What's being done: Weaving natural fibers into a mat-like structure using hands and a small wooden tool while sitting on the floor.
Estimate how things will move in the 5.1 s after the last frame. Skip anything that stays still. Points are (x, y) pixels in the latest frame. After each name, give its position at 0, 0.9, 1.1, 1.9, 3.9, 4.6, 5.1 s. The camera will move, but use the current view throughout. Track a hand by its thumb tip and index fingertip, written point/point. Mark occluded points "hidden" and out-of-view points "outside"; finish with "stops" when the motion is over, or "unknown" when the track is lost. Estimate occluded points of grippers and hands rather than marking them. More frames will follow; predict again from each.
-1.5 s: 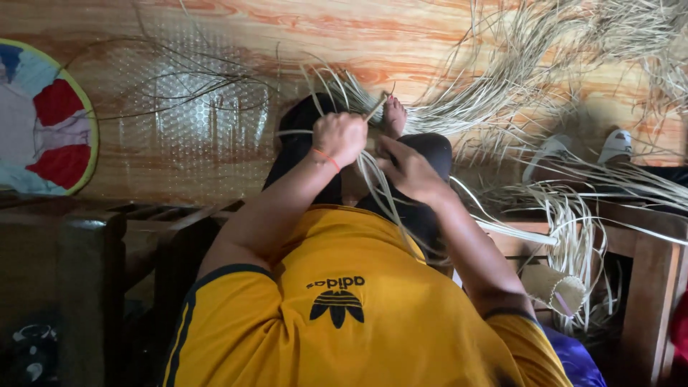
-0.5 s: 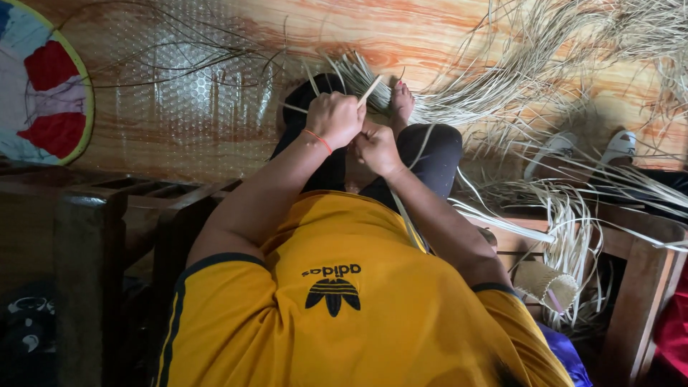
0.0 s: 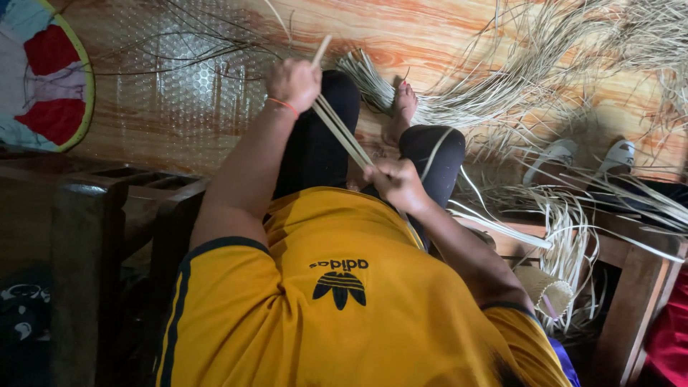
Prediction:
flat wooden scraper tool: (317, 58) (310, 57) (390, 99) hidden (176, 52) (137, 42) (356, 39)
small bunch of pale fiber strips: (346, 138) (442, 158) (430, 186) (306, 94) (337, 80) hidden hidden
left hand: (312, 68)/(306, 80) (287, 57)/(325, 83) (414, 109)/(382, 153) outside (134, 43)/(139, 44) (135, 61)/(137, 53) (372, 49)/(373, 58)
right hand: (369, 171)/(369, 180) (443, 146)/(437, 171) (419, 128)/(408, 138) (486, 206)/(488, 204) (347, 78)/(346, 58) (370, 132)/(370, 129) (387, 95)/(391, 91)

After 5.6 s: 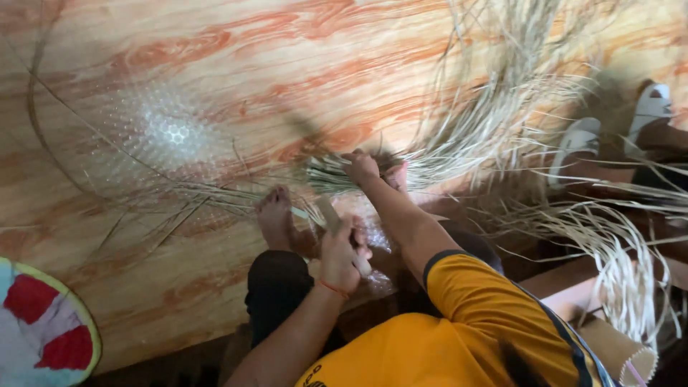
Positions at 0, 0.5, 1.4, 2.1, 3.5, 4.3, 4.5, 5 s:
flat wooden scraper tool: (334, 224) (344, 215) (348, 215) (345, 209) (368, 231) (284, 251) (257, 258) (342, 381)
small bunch of pale fiber strips: hidden hidden hidden (388, 130) (409, 234) (202, 152) (365, 260) (409, 360)
left hand: (347, 216)/(355, 221) (355, 209)/(367, 216) (360, 211)/(372, 218) (358, 204)/(369, 211) (384, 224)/(389, 245) (138, 232)/(148, 219) (292, 256)/(298, 250) outside/(411, 369)
right hand: (343, 167)/(342, 155) (342, 165)/(340, 159) (341, 161)/(344, 158) (385, 132)/(383, 132) (400, 254)/(406, 265) unknown

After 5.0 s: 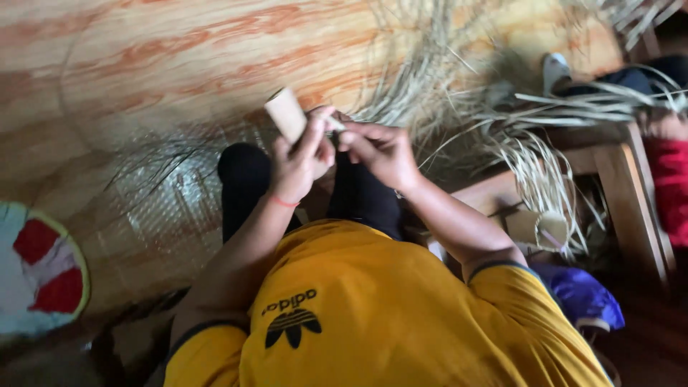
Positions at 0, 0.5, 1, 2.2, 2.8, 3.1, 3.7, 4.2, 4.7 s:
flat wooden scraper tool: (290, 120) (310, 126) (308, 128) (313, 148) (308, 147) (296, 145) (280, 126) (229, 112) (349, 162)
small bunch of pale fiber strips: (335, 125) (347, 129) (359, 159) (342, 154) (346, 163) (332, 167) (330, 161) (313, 156) (338, 183)
left hand: (320, 116)/(335, 122) (336, 125)/(353, 128) (346, 136)/(352, 151) (341, 154)/(344, 165) (338, 153)/(341, 158) (323, 147)/(326, 159) (305, 128)/(309, 137) (259, 109)/(267, 120) (353, 165)/(338, 169)
right hand: (343, 138)/(339, 131) (353, 141)/(352, 141) (359, 142)/(355, 156) (354, 157)/(346, 158) (352, 156)/(348, 170) (331, 171)/(337, 176) (333, 173)/(337, 178) (348, 186)/(347, 187) (337, 189)/(336, 191)

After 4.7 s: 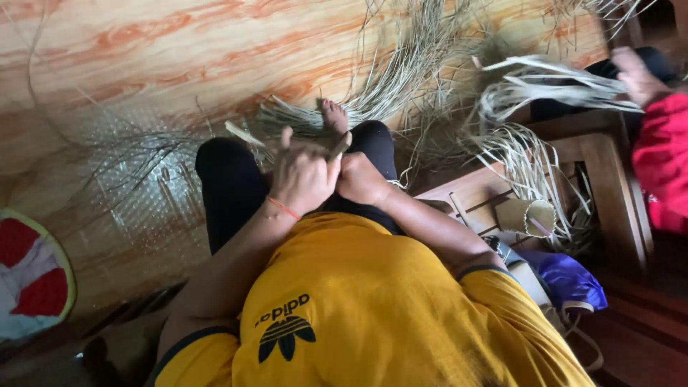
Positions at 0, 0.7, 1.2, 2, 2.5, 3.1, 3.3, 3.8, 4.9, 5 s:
flat wooden scraper tool: (339, 148) (335, 152) (328, 152) (248, 107) (245, 133) (312, 172) (312, 171) (305, 156) (311, 133) (314, 134)
small bunch of pale fiber strips: (328, 170) (325, 175) (324, 183) (293, 178) (293, 190) (348, 174) (347, 174) (337, 173) (325, 159) (326, 161)
left hand: (343, 152)/(327, 156) (334, 156)/(314, 170) (329, 164)/(312, 177) (251, 112)/(252, 104) (260, 135)/(266, 147) (318, 184)/(310, 194) (314, 189)/(302, 195) (298, 167)/(298, 180) (320, 134)/(307, 146) (323, 136)/(310, 155)
right hand: (327, 176)/(327, 178) (329, 184)/(330, 189) (325, 191)/(328, 191) (319, 200)/(323, 212) (319, 193)/(312, 190) (309, 203)/(309, 206) (308, 205)/(307, 207) (306, 204)/(311, 206) (314, 165)/(323, 171) (316, 167)/(325, 173)

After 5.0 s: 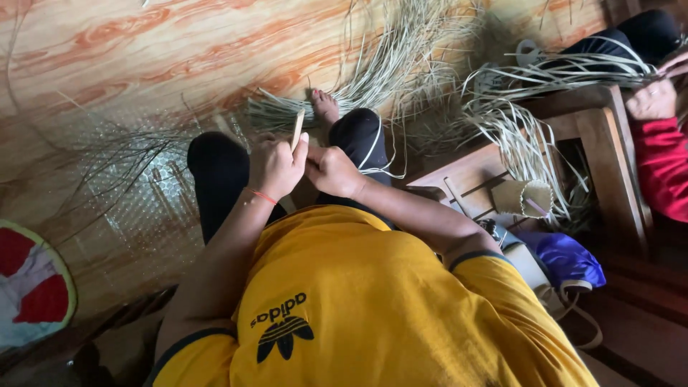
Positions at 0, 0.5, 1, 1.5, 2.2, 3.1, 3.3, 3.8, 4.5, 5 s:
flat wooden scraper tool: (297, 133) (267, 117) (54, 137) (182, 94) (167, 90) (308, 130) (297, 113) (298, 124) (300, 142) (283, 120)
small bunch of pale fiber strips: (311, 160) (288, 175) (291, 131) (278, 121) (267, 135) (312, 160) (301, 158) (260, 175) (315, 183) (303, 176)
left hand: (306, 135)/(294, 155) (270, 124)/(263, 145) (94, 150)/(91, 142) (195, 86)/(223, 93) (185, 83)/(202, 93) (314, 136)/(303, 145) (301, 120)/(295, 110) (171, 120)/(170, 130) (310, 138)/(301, 144) (291, 113)/(288, 116)
right hand: (301, 168)/(311, 173) (293, 179)/(301, 189) (328, 154)/(322, 157) (334, 147)/(332, 153) (325, 169)/(319, 172) (307, 164)/(312, 173) (306, 164)/(311, 176) (312, 194)/(314, 201) (315, 153)/(330, 158) (299, 146)/(309, 152)

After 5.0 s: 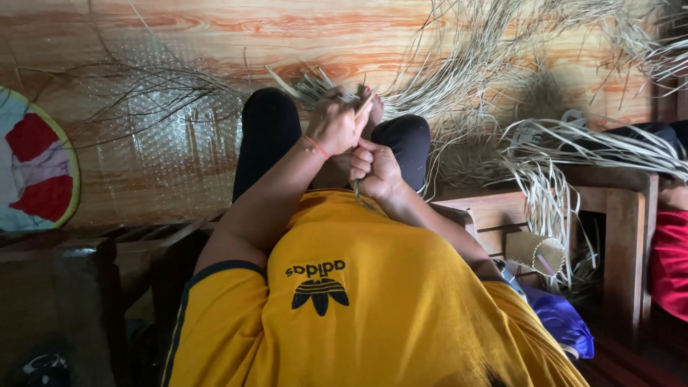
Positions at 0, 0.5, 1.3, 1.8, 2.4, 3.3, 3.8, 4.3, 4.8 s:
flat wooden scraper tool: (362, 109) (371, 110) (384, 111) (385, 114) (385, 118) (385, 107) (349, 69) (306, 53) (244, 97)
small bunch of pale fiber strips: (356, 167) (327, 133) (369, 147) (322, 157) (376, 151) (371, 143) (376, 114) (360, 92) (343, 106)
left hand: (374, 104)/(367, 107) (276, 58)/(274, 65) (382, 117)/(372, 104) (270, 71)/(263, 77) (391, 125)/(372, 132) (392, 128)/(391, 124) (377, 79)/(377, 82) (326, 49)/(334, 46) (243, 76)/(258, 89)
right hand: (359, 139)/(367, 147) (353, 163)/(352, 169) (363, 149)/(362, 157) (371, 176)/(370, 189) (370, 156)/(373, 161) (407, 133)/(402, 134) (390, 108)/(379, 108) (382, 123)/(375, 130) (378, 133)/(373, 141)

